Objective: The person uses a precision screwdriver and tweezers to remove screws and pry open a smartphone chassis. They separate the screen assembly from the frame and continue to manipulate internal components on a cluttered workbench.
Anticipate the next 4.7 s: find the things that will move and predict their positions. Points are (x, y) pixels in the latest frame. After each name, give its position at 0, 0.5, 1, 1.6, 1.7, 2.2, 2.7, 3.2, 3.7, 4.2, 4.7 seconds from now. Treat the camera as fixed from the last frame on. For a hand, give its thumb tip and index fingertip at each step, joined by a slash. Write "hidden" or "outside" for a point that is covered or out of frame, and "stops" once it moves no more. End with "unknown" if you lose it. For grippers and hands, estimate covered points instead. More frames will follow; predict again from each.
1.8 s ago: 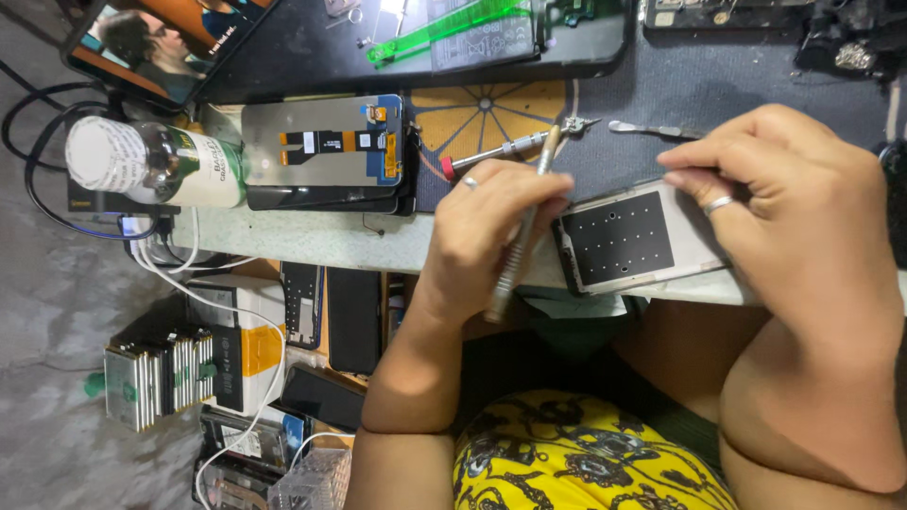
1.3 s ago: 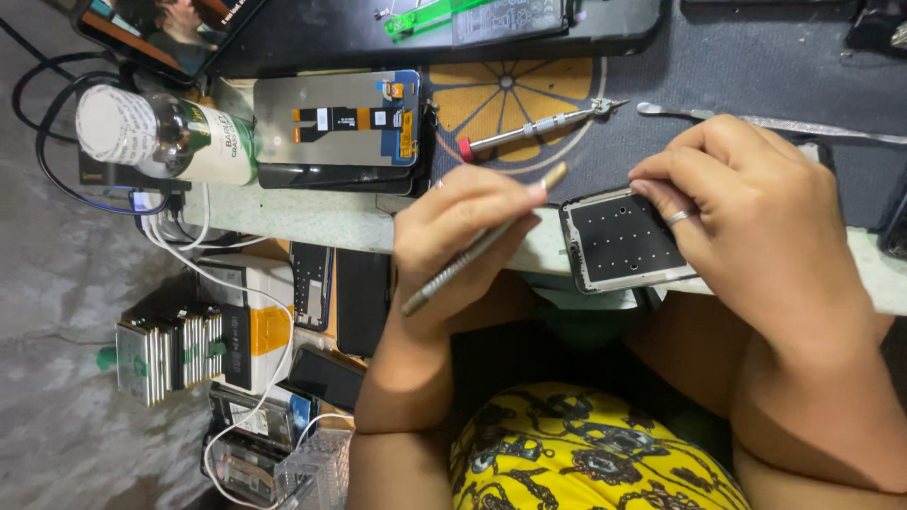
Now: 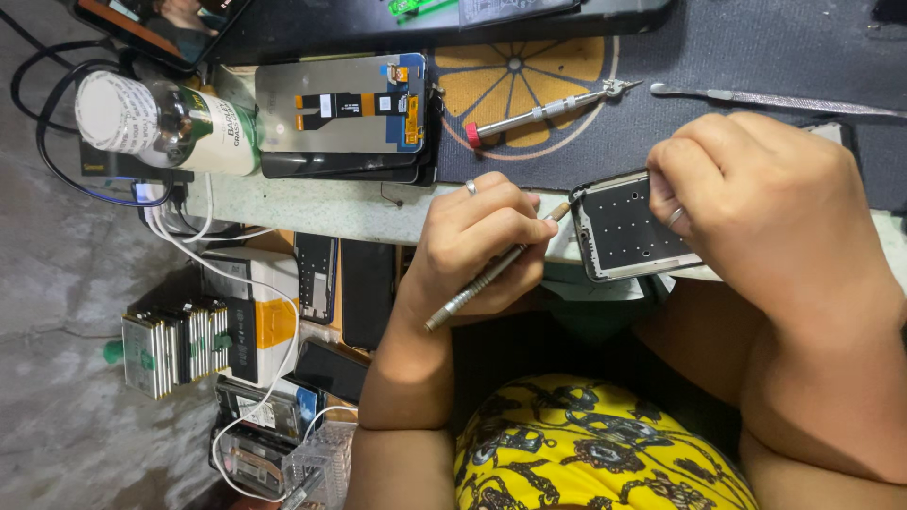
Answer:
metal precision knife: (502, 264) (502, 264) (489, 246) (492, 258) (491, 260) (493, 260) (494, 257) (488, 255) (495, 250) (494, 251) (493, 243)
left hand: (544, 240)/(543, 228) (545, 241)/(542, 230) (536, 229)/(530, 218) (543, 231)/(530, 217) (542, 230)/(528, 218) (544, 230)/(530, 219) (547, 228)/(533, 218) (540, 227)/(527, 216) (545, 226)/(533, 212) (544, 228)/(534, 214) (545, 220)/(532, 206)
right hand: (662, 182)/(674, 172) (720, 167)/(731, 152) (652, 217)/(661, 197) (595, 181)/(603, 170) (596, 181)/(604, 170) (598, 181)/(607, 170) (605, 184)/(608, 173) (609, 180)/(606, 168) (620, 180)/(606, 168) stops

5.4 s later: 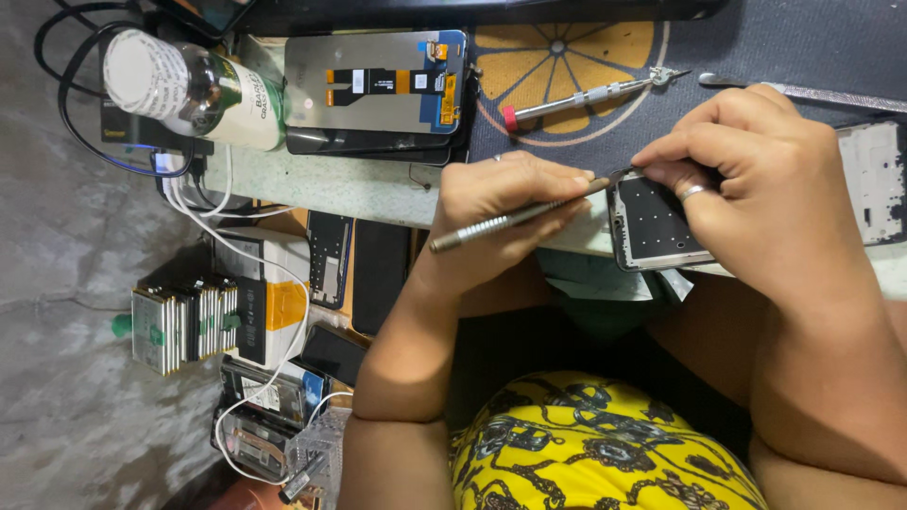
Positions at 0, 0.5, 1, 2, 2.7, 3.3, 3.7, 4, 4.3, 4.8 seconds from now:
metal precision knife: (529, 213) (538, 284) (585, 290) (597, 290) (601, 287) (604, 284) (599, 296) (598, 296) (600, 286) (577, 274)
smartphone chassis frame: (760, 195) (753, 196) (756, 211) stops
left hand: (580, 204)/(577, 183) (581, 233)/(582, 217) (606, 238)/(606, 217) (618, 238)/(611, 218) (618, 231)/(614, 213) (624, 233)/(614, 216) (620, 240)/(615, 226) (616, 240)/(612, 224) (614, 232)/(611, 215) (605, 223)/(606, 206)

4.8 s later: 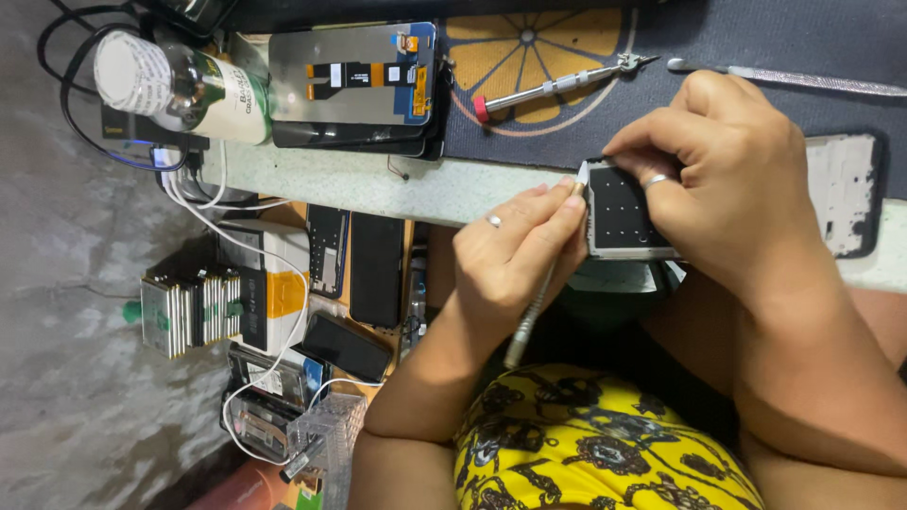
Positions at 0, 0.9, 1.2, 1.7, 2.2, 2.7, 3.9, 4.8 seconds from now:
metal precision knife: (550, 268) (518, 261) (516, 259) (515, 261) (514, 256) (516, 251) (534, 265) (501, 274)
smartphone chassis frame: (731, 203) (736, 186) (738, 189) (739, 189) (739, 186) (739, 185) (742, 185) (734, 192)
left hand: (578, 216)/(576, 200) (574, 220)/(560, 218) (572, 219)/(561, 218) (575, 220)/(562, 215) (574, 219)/(560, 214) (577, 215)/(564, 209) (580, 219)/(578, 210) (554, 239)/(553, 225)
right hand: (636, 160)/(620, 147) (639, 263)/(684, 169) (642, 249)/(672, 162) (646, 245)/(672, 168) (647, 249)/(672, 168) (648, 246)/(671, 171) (650, 247)/(672, 168) (645, 260)/(658, 183)

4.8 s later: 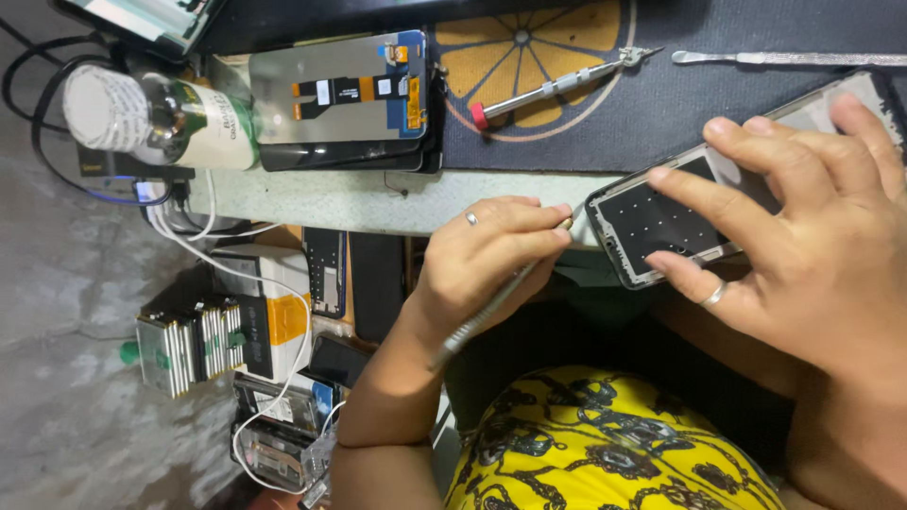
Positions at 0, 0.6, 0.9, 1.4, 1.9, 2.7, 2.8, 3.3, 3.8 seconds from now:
metal precision knife: (509, 288) (530, 281) (532, 283) (525, 278) (532, 277) (526, 281) (529, 279) (536, 271) (525, 275)
left hand: (561, 246)/(560, 233) (574, 235)/(573, 229) (578, 237)/(577, 222) (575, 241)/(575, 229) (577, 244)/(582, 229) (575, 234)/(576, 225) (577, 235)/(578, 223) (580, 235)/(578, 221) (571, 242)/(579, 227)
right hand: (656, 259)/(665, 179) (631, 294)/(648, 185) stops

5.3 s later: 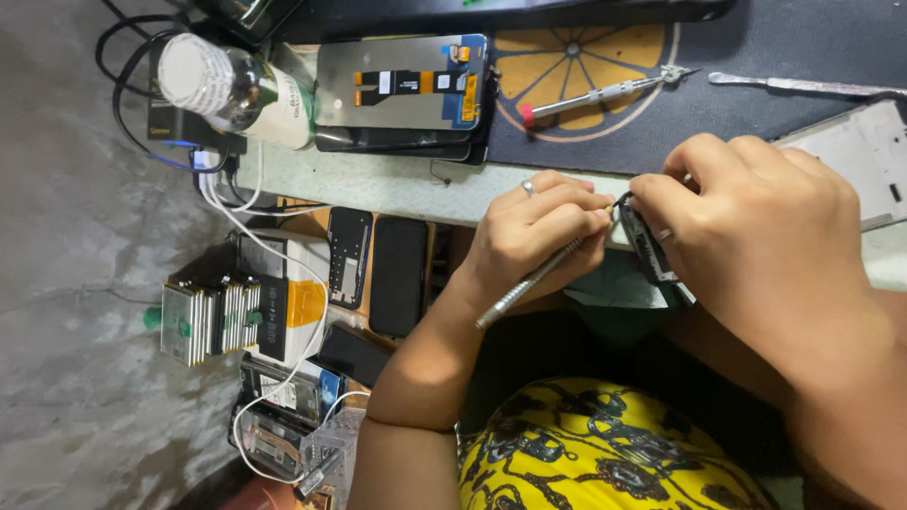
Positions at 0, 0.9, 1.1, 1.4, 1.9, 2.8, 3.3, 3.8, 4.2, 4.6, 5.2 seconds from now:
metal precision knife: (551, 262) (550, 262) (547, 263) (551, 264) (561, 258) (558, 269) (565, 274) (560, 273) (564, 275) (568, 273) (572, 276)
left hand: (604, 227)/(597, 219) (602, 224)/(595, 216) (604, 223)/(597, 214) (605, 224)/(598, 216) (615, 223)/(608, 209) (617, 229)/(612, 218) (619, 231)/(617, 220) (614, 232)/(611, 224) (612, 236)/(615, 224) (608, 240)/(622, 227) (614, 240)/(624, 222)
right hand: (662, 207)/(656, 200) (668, 196)/(675, 197) (668, 189)/(674, 176) (714, 179)/(729, 169) (747, 259)/(781, 242) (736, 225)/(750, 169) stops

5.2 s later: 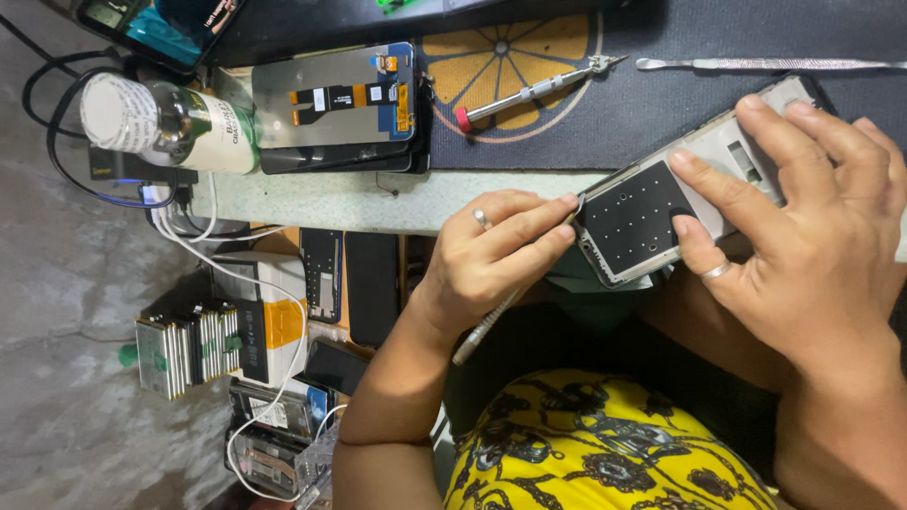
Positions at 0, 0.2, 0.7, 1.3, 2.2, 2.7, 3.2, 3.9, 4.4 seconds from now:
metal precision knife: (522, 282) (545, 269) (532, 279) (572, 259) (551, 286) (523, 252) (552, 279) (591, 277) (592, 273)
left hand: (560, 242)/(565, 224) (574, 235)/(588, 210) (578, 230)/(582, 212) (595, 235)/(608, 205) (589, 240)/(597, 217) (585, 206)/(571, 201) (577, 244)/(590, 217) (614, 225)/(623, 202) (607, 225)/(615, 203)
right hand: (685, 219)/(685, 161) (685, 218)/(685, 163) (684, 216)/(687, 161) (686, 216)/(686, 160) (682, 220)/(688, 164) (680, 221)/(686, 161) (683, 225)/(688, 166) (668, 240)/(677, 181) (662, 238)/(678, 177)

